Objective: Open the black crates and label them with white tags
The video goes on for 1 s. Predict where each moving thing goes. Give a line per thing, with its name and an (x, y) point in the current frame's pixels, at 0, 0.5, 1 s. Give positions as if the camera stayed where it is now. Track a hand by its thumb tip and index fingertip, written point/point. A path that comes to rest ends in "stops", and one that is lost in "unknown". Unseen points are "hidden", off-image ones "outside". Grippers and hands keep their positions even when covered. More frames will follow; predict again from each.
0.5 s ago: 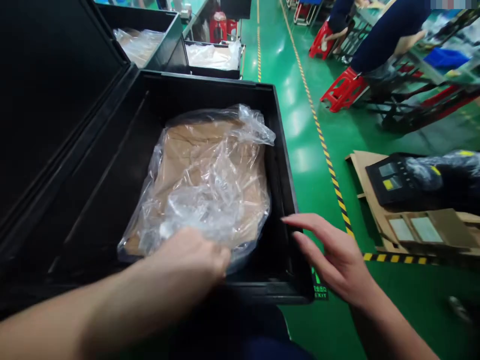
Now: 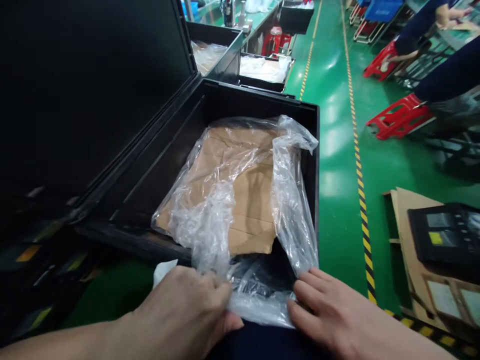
clear plastic liner bag: (233, 220) (225, 239) (240, 221)
right hand: (302, 324)/(308, 328) (321, 335)/(327, 348) (318, 289)/(313, 295)

